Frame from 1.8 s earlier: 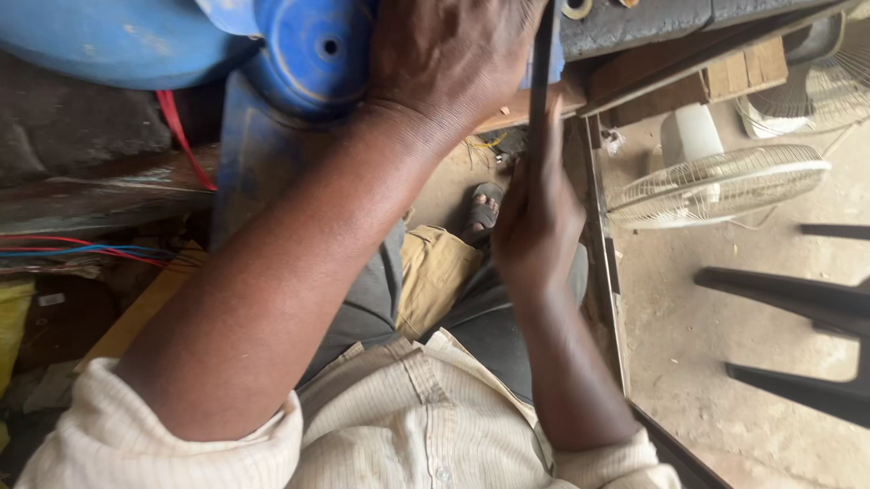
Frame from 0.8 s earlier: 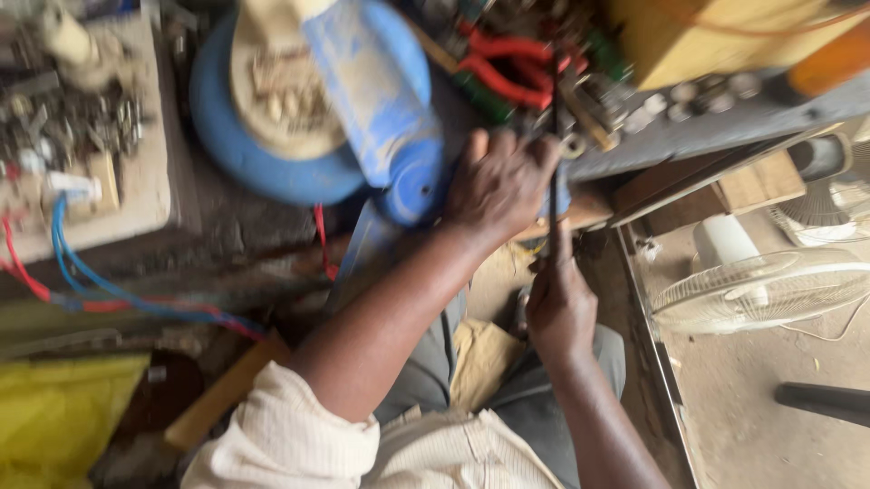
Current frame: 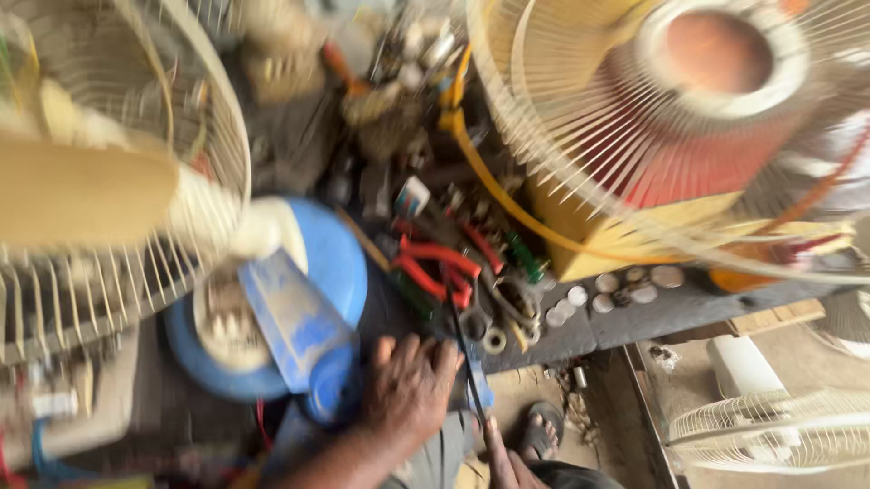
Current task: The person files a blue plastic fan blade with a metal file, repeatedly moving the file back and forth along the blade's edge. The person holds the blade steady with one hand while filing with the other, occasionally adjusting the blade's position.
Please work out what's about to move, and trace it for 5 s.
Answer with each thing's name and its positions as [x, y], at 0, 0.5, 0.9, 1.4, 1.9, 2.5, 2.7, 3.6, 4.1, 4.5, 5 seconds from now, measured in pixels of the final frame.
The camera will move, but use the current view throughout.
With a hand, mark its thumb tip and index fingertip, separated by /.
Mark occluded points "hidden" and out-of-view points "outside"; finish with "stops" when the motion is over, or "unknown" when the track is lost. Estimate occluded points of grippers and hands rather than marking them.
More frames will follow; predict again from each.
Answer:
blue plastic fan blade: [337, 384] [312, 371] [341, 364] [343, 372] [344, 382] [354, 367] [349, 366] [335, 357] stops
long flat metal file (hacksaw blade): [466, 360] [438, 319] [459, 345] [466, 347] [470, 347] [478, 353] [482, 381] [481, 382] [457, 368] [447, 314] [437, 308]
left hand: [458, 365]/[446, 361] [418, 327]/[414, 317] [441, 340]/[441, 335] [445, 346]/[443, 343] [446, 353]/[446, 346] [456, 339]/[453, 331] [452, 330]/[450, 324] [430, 310]/[427, 295] [428, 308]/[421, 299] [432, 312]/[422, 300] [434, 315]/[423, 302]
right hand: [488, 460]/[480, 408] [463, 439]/[468, 375] [467, 467]/[484, 405] [475, 469]/[491, 407] [478, 465]/[495, 407] [495, 470]/[504, 409] outside/[510, 438] outside/[508, 446] [483, 486]/[480, 434] [471, 424]/[472, 379] [468, 418]/[468, 368]

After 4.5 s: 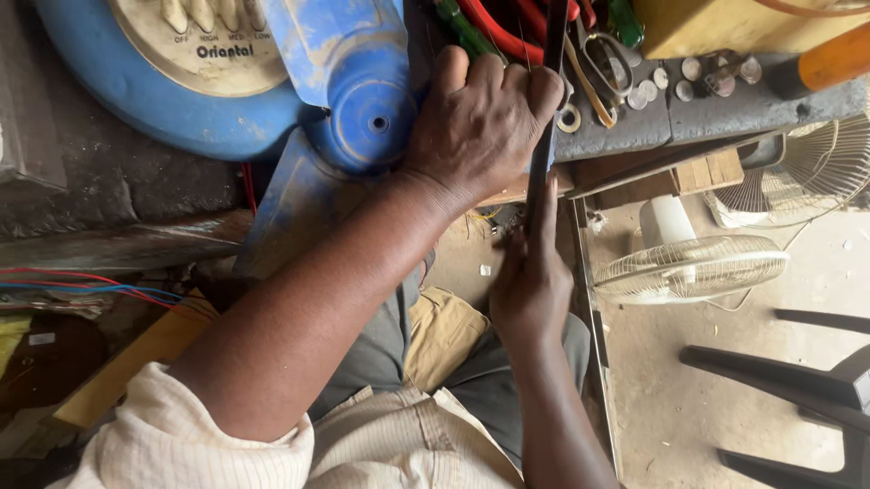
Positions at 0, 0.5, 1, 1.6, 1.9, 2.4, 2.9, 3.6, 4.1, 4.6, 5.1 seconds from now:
blue plastic fan blade: [375, 122] [373, 116] [373, 117] [368, 106] [366, 109] [359, 97] [360, 100] [377, 119] [374, 125] [368, 131] [348, 118]
long flat metal file (hacksaw blade): [549, 102] [548, 87] [546, 95] [539, 124] [539, 123] [538, 139] [538, 138] [558, 91] [559, 92] [555, 87] [531, 118]
left hand: [534, 91]/[534, 66] [537, 97]/[536, 70] [547, 98]/[539, 74] [540, 88]/[532, 65] [533, 87]/[530, 58] [524, 91]/[532, 47] [534, 92]/[537, 42] [536, 107]/[542, 79] [539, 115]/[541, 82] [536, 115]/[532, 89] [514, 75]/[526, 38]
right hand: [522, 243]/[554, 190] [530, 234]/[562, 175] [530, 244]/[561, 187] [524, 265]/[555, 210] [530, 251]/[558, 198] [522, 256]/[555, 202] [527, 262]/[557, 208] [518, 231]/[553, 181] [521, 227]/[555, 185] [518, 225]/[554, 178] [516, 246]/[546, 195]

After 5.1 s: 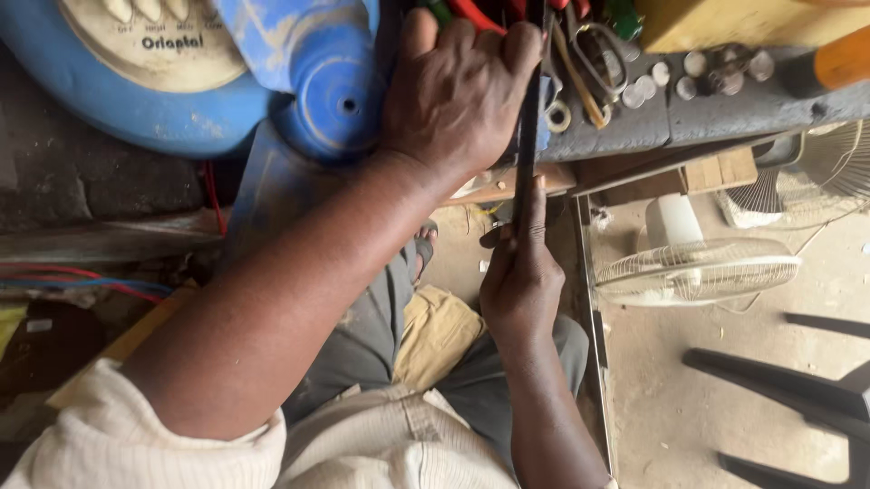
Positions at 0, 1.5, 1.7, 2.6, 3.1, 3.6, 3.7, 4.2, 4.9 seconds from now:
blue plastic fan blade: [344, 106] hidden hidden [407, 183] [409, 191] [412, 173] stops
long flat metal file (hacksaw blade): [531, 106] [531, 183] [523, 178] [528, 200] [528, 191] [513, 134] [506, 76] [503, 57] [507, 151]
right hand: [516, 239]/[546, 186] [542, 322]/[558, 258] [541, 317]/[563, 254] [543, 357]/[552, 278] [555, 345]/[565, 264] [544, 297]/[537, 216] [525, 256]/[527, 187] [530, 252]/[529, 173] [536, 318]/[545, 239]

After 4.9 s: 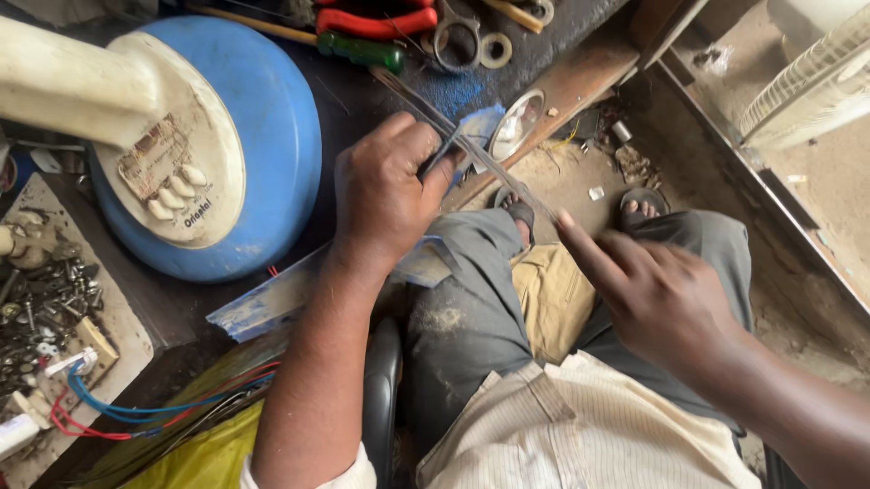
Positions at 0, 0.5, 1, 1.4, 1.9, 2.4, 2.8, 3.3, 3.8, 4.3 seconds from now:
long flat metal file (hacksaw blade): [469, 147] [466, 146] [462, 142] [417, 115] [431, 124] [428, 125] [400, 101] [399, 101] [393, 93] [374, 109]
left hand: [455, 147]/[439, 139] [455, 149]/[441, 141] [455, 154]/[434, 153] [455, 159]/[441, 146] [455, 160]/[434, 156] [455, 163]/[430, 164] [456, 163]/[436, 155] [455, 164]/[430, 161] [453, 164]/[432, 161] [438, 174]/[417, 167]
right hand: [609, 267]/[553, 200] [607, 265]/[550, 201] [609, 258]/[550, 196] [575, 232]/[522, 178] [584, 242]/[534, 189] [586, 239]/[532, 186] [553, 221]/[508, 167] [555, 220]/[510, 166] [539, 220]/[494, 157] [527, 229]/[475, 166]

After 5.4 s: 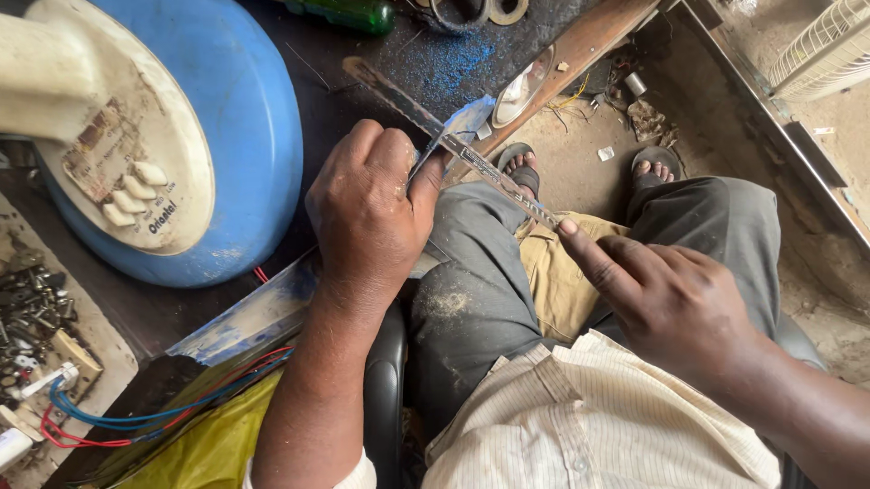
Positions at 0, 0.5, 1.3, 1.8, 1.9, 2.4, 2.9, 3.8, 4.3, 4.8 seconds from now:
long flat metal file (hacksaw blade): [455, 145] [359, 87] [461, 159] [458, 156] [411, 130] [409, 127] [392, 117] [457, 151] stops
right hand: [598, 286]/[555, 211] [547, 219]/[488, 163] [608, 276]/[582, 216] [603, 263]/[574, 209] [579, 237]/[551, 188] [573, 232]/[550, 190] [576, 228]/[546, 181] [606, 247]/[584, 200] [591, 237]/[571, 196] [597, 236]/[575, 196]

